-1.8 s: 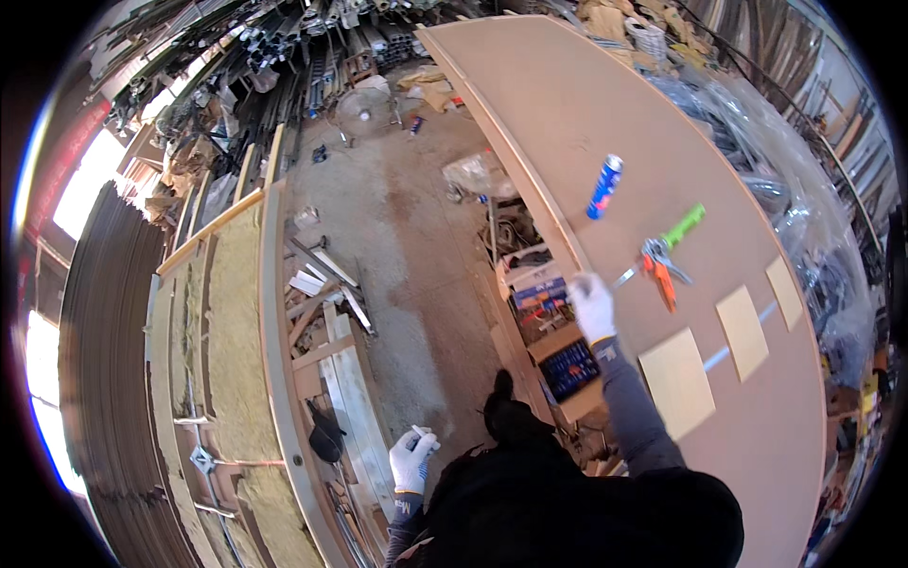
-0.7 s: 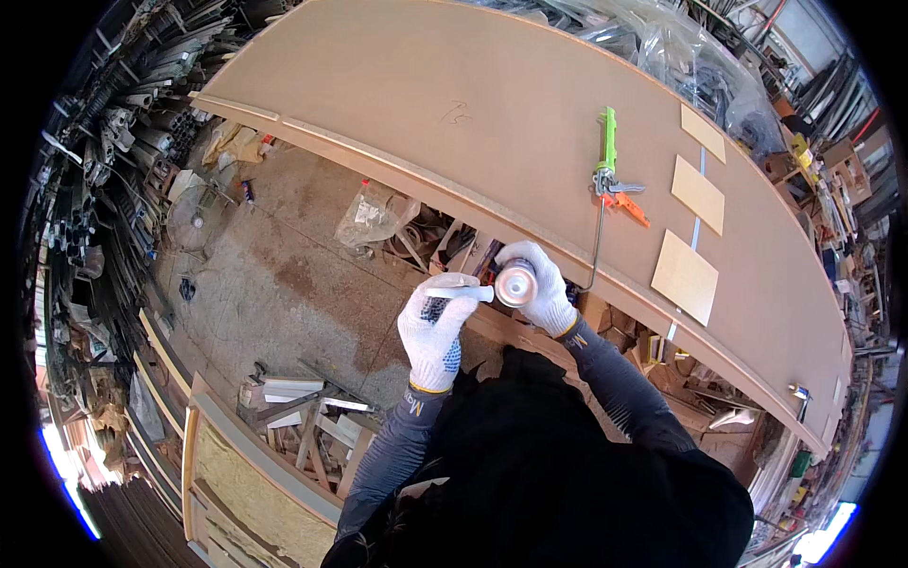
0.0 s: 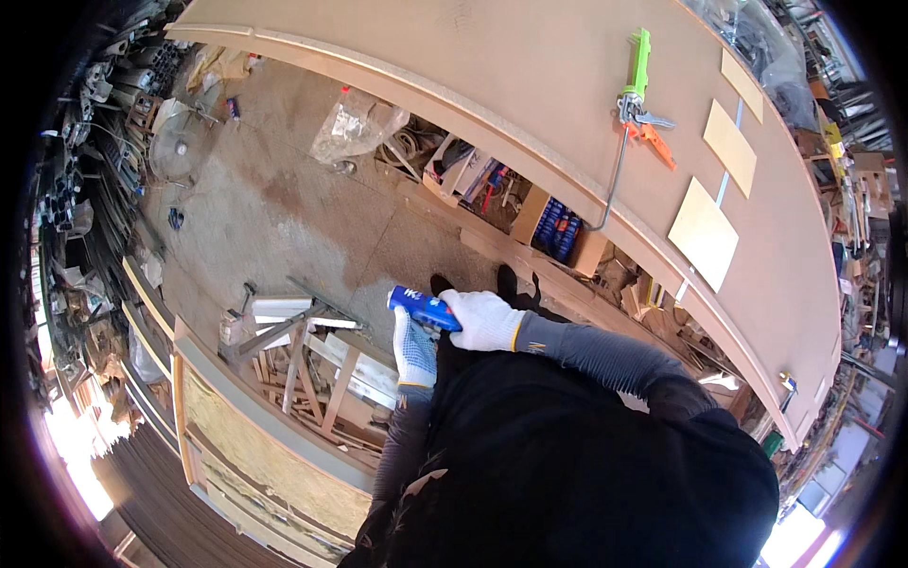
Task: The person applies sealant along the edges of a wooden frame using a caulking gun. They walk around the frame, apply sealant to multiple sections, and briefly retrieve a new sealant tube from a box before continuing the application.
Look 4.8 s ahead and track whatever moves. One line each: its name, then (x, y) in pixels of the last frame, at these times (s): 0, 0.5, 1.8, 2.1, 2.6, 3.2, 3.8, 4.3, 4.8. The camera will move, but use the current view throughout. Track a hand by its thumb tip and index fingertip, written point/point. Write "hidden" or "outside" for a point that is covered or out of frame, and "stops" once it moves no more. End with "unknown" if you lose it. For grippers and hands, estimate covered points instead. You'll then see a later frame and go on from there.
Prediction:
blue sealant tube: (428, 308) (464, 371) (584, 420) (592, 409) (595, 415) (604, 431) (605, 451) (623, 455) (610, 445)
thin wooden stick: hidden hidden (607, 287) (588, 318) (602, 389) (628, 430) (627, 381) hidden hidden
left hand: (395, 306)/(417, 301) (435, 365)/(446, 363) (576, 411)/(567, 411) (587, 398)/(583, 402) (608, 407)/(590, 404) (615, 417)/(599, 420) (607, 426)/(593, 440) (629, 433)/(615, 440) (568, 464)/(583, 446)
right hand: (455, 334)/(446, 300) (490, 387)/(485, 364) (605, 281)/(605, 285) (588, 317)/(585, 319) (600, 400)/(590, 412) (623, 446)/(620, 449) (621, 388)/(607, 389) (617, 409)/(604, 393) (605, 443)/(599, 430)

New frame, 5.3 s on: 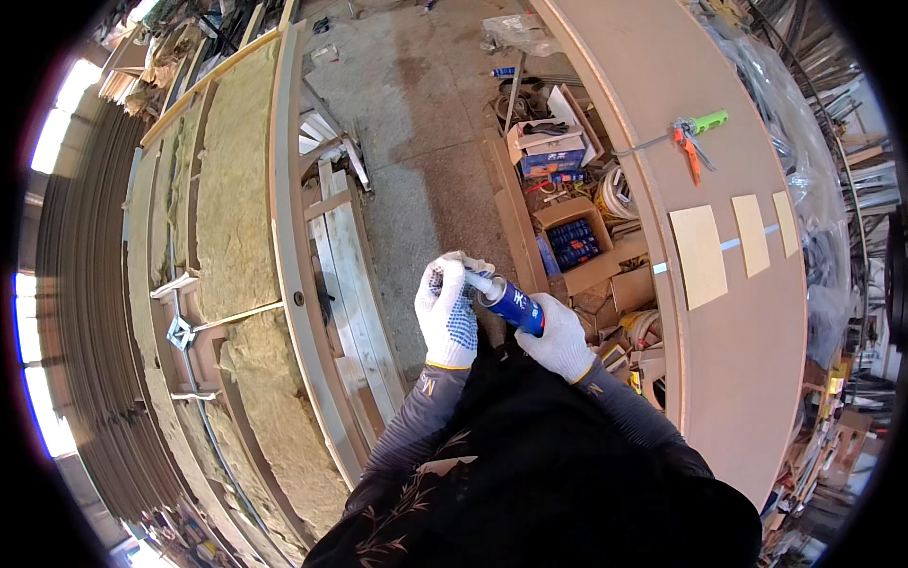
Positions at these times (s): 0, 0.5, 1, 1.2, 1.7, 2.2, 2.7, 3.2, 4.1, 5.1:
blue sealant tube: (516, 308) (524, 306) (535, 325) (535, 323) (529, 310) (546, 326) (547, 324) (549, 319) (523, 268) (497, 268)
white plastic nozzle: (480, 283) (477, 274) (477, 273) (480, 271) (473, 272) (483, 263) (485, 256) (485, 248) (439, 224) (406, 220)
left hand: (451, 263)/(460, 257) (460, 258)/(458, 255) (461, 257)/(468, 244) (465, 258)/(472, 246) (466, 258)/(465, 252) (476, 253)/(480, 235) (486, 253)/(484, 236) (488, 245)/(490, 233) (436, 217)/(438, 206) (404, 212)/(405, 202)
right hand: (522, 330)/(530, 303) (529, 331)/(541, 302) (527, 350)/(531, 330) (528, 348)/(534, 328) (526, 338)/(547, 311) (540, 344)/(538, 339) (545, 335)/(536, 341) (555, 319)/(536, 336) (565, 314)/(555, 285) (556, 265)/(528, 288)

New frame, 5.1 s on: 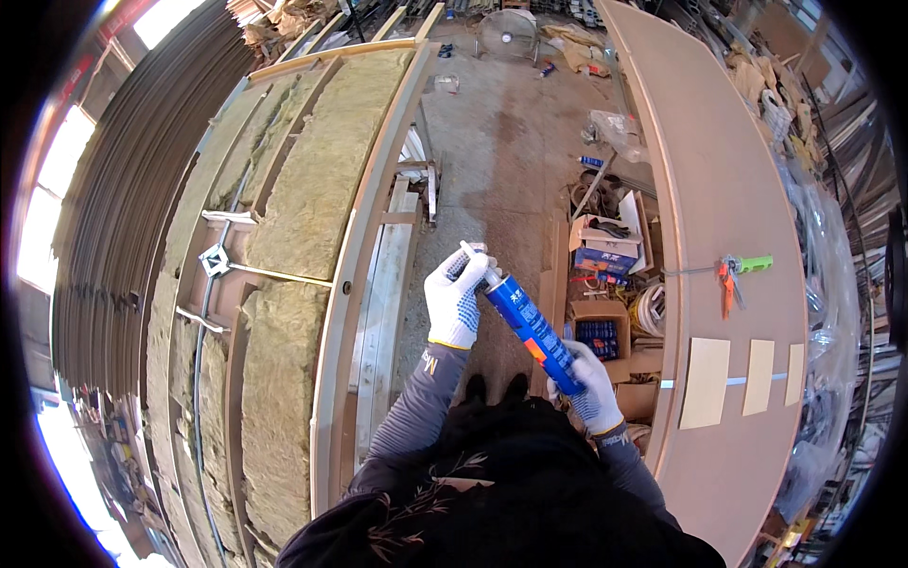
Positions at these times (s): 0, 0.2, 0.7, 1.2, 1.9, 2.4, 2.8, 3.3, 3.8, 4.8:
blue sealant tube: (533, 334) (526, 333) (521, 340) (552, 230) (484, 268) (388, 335) (341, 461) (427, 543) outside outside
white plastic nozzle: (478, 263) (469, 264) (504, 203) (534, 154) (440, 208) (306, 321) (280, 490) outside outside outside
green and orange caulking gun: (731, 267) (731, 267) (731, 267) (731, 267) (731, 267) (596, 61) (318, 182) (328, 393) (403, 520) outside
left hand: (480, 256)/(482, 248) (466, 255)/(472, 247) (440, 253)/(432, 278) (551, 210)/(555, 215) (494, 248)/(484, 253) (365, 321)/(376, 319) (320, 477)/(323, 451) (428, 558)/(417, 547) outside outside
right hand: (584, 348)/(552, 360) (569, 362)/(543, 366) (546, 379)/(551, 353) (596, 253)/(595, 245) (732, 284)/(739, 281) (599, 106)/(602, 97) (366, 218)/(387, 220) (374, 388)/(374, 382) (409, 500)/(398, 509) outside

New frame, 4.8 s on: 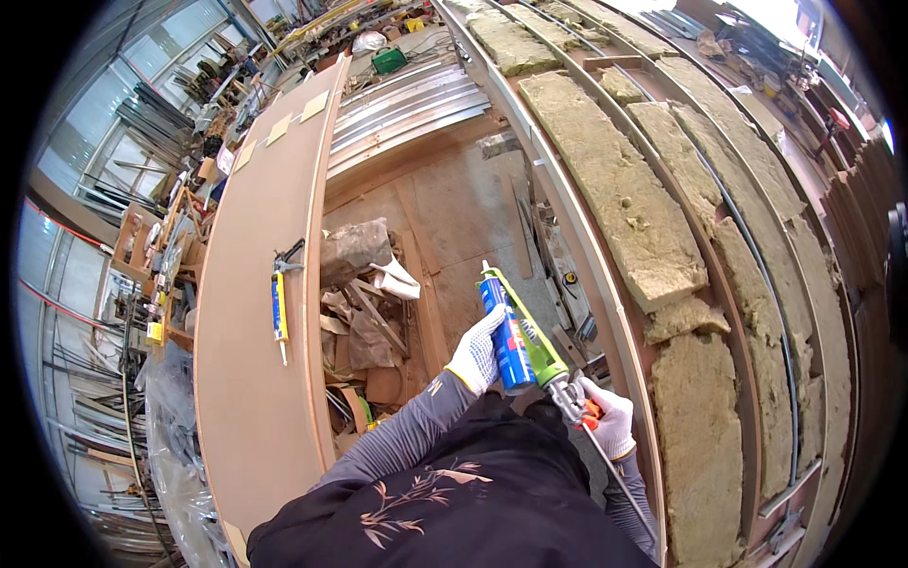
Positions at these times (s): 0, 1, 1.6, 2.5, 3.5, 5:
blue sealant tube: (505, 334) (624, 168) (646, 162) (697, 202) (681, 218) (678, 217)
white plastic nozzle: (485, 267) (601, 109) (630, 112) (669, 129) (665, 164) (660, 167)
green and orange caulking gun: (558, 383) (646, 249) (659, 200) (717, 288) (696, 270) (693, 257)
left hand: (500, 306)/(513, 312) (640, 179)/(647, 198) (658, 166)/(662, 184) (716, 214)/(719, 235) (682, 190)/(679, 192) (680, 186)/(672, 187)
right hand: (572, 409)/(584, 380) (611, 294)/(617, 292) (658, 403)/(685, 424) (741, 466)/(738, 439) (622, 309)/(647, 290) (643, 295)/(648, 294)

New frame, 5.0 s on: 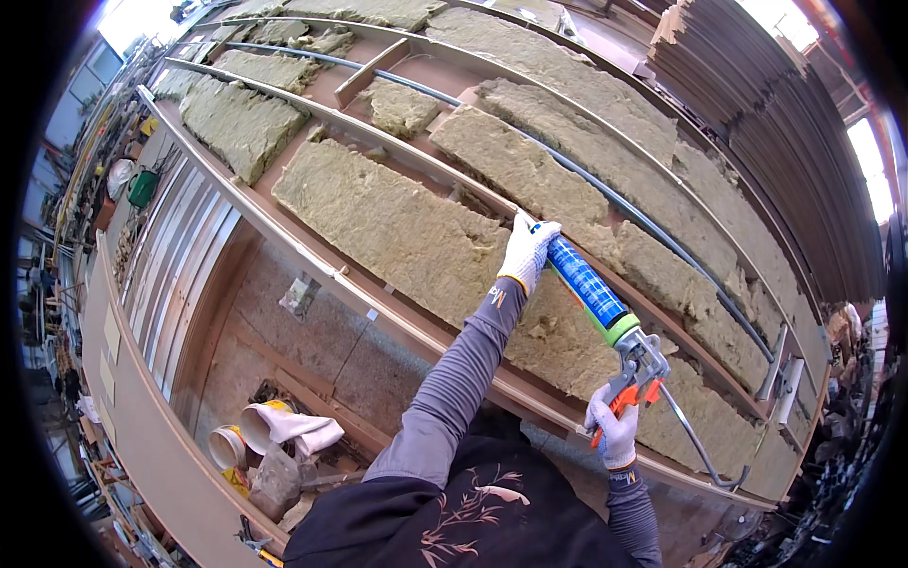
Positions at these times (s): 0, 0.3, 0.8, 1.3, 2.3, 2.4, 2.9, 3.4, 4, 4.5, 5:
blue sealant tube: (580, 280) (579, 279) (609, 305) (656, 337) (727, 406) (734, 415) (757, 442) (764, 452) (767, 455) (777, 455) (779, 450)
white plastic nozzle: (525, 217) (523, 217) (561, 242) hidden hidden hidden (754, 410) (766, 423) (768, 427) (782, 426) (784, 425)
green and orange caulking gun: (630, 339) (628, 338) (652, 366) (686, 383) (732, 438) (740, 445) (765, 473) (768, 477) (771, 482) (776, 484) (780, 474)
left hand: (556, 221)/(543, 223) (552, 219)/(541, 221) (585, 246)/(574, 245) (628, 282)/(622, 281) (712, 361)/(707, 361) (723, 372)/(719, 373) (751, 405)/(742, 396) (762, 419)/(759, 416) (766, 425)/(762, 422) (778, 428)/(777, 424) (781, 424)/(777, 420)
right hand: (595, 408)/(596, 398) (593, 412)/(594, 387) (618, 426)/(622, 416) (672, 447)/(674, 430) (725, 482)/(728, 473) (730, 486)/(732, 479) (753, 504)/(753, 495) (754, 505)/(757, 499) (757, 507)/(759, 502) (762, 509)/(763, 498) (770, 500)/(771, 487)

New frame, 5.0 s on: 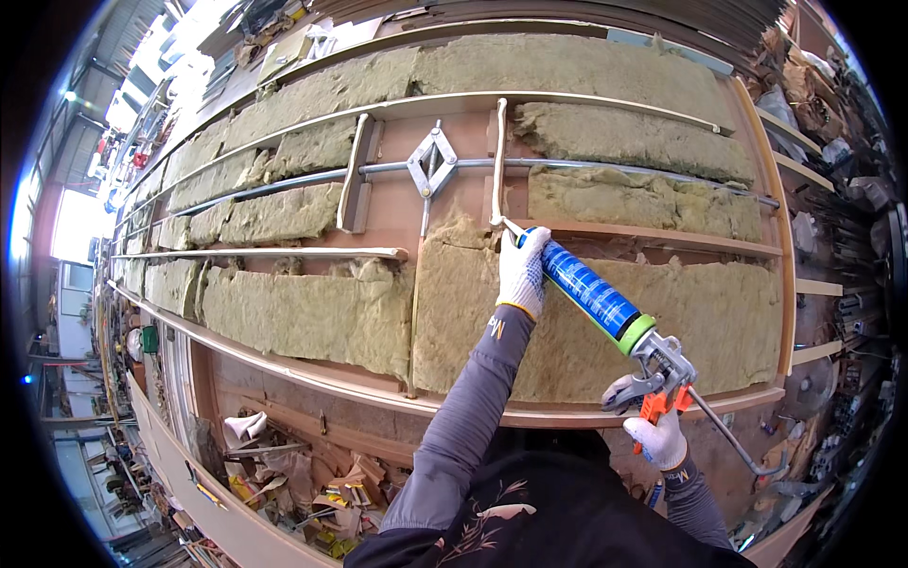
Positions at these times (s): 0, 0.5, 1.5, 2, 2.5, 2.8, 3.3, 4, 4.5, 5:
blue sealant tube: (582, 287) (631, 287) (775, 296) (796, 304) (802, 311) (803, 313) (803, 311) (421, 347) (274, 382) (396, 477)
white plastic nozzle: (512, 227) (563, 233) (739, 251) (768, 257) (779, 261) (783, 261) (772, 242) (322, 332) (232, 380) (323, 424)
green and orange caulking gun: (647, 344) (694, 340) (807, 334) (823, 348) (824, 356) (822, 359) (828, 380) (557, 395) (326, 402) (462, 541)
left hand: (543, 228)/(536, 227) (584, 231)/(571, 228) (746, 249)/(710, 240) (778, 261)/(743, 248) (790, 267)/(757, 250) (783, 265)/(778, 264) (762, 304)/(758, 269) (381, 485)/(369, 472) (261, 407)/(280, 389) (346, 435)/(371, 431)
right hand: (631, 425)/(625, 388) (682, 407)/(681, 399) (801, 384)/(802, 380) (811, 394)/(811, 379) (808, 402)/(809, 386) (824, 396)/(809, 399) (829, 421)/(803, 435) (632, 444)/(586, 466) (379, 445)/(373, 452) (462, 566)/(460, 544)

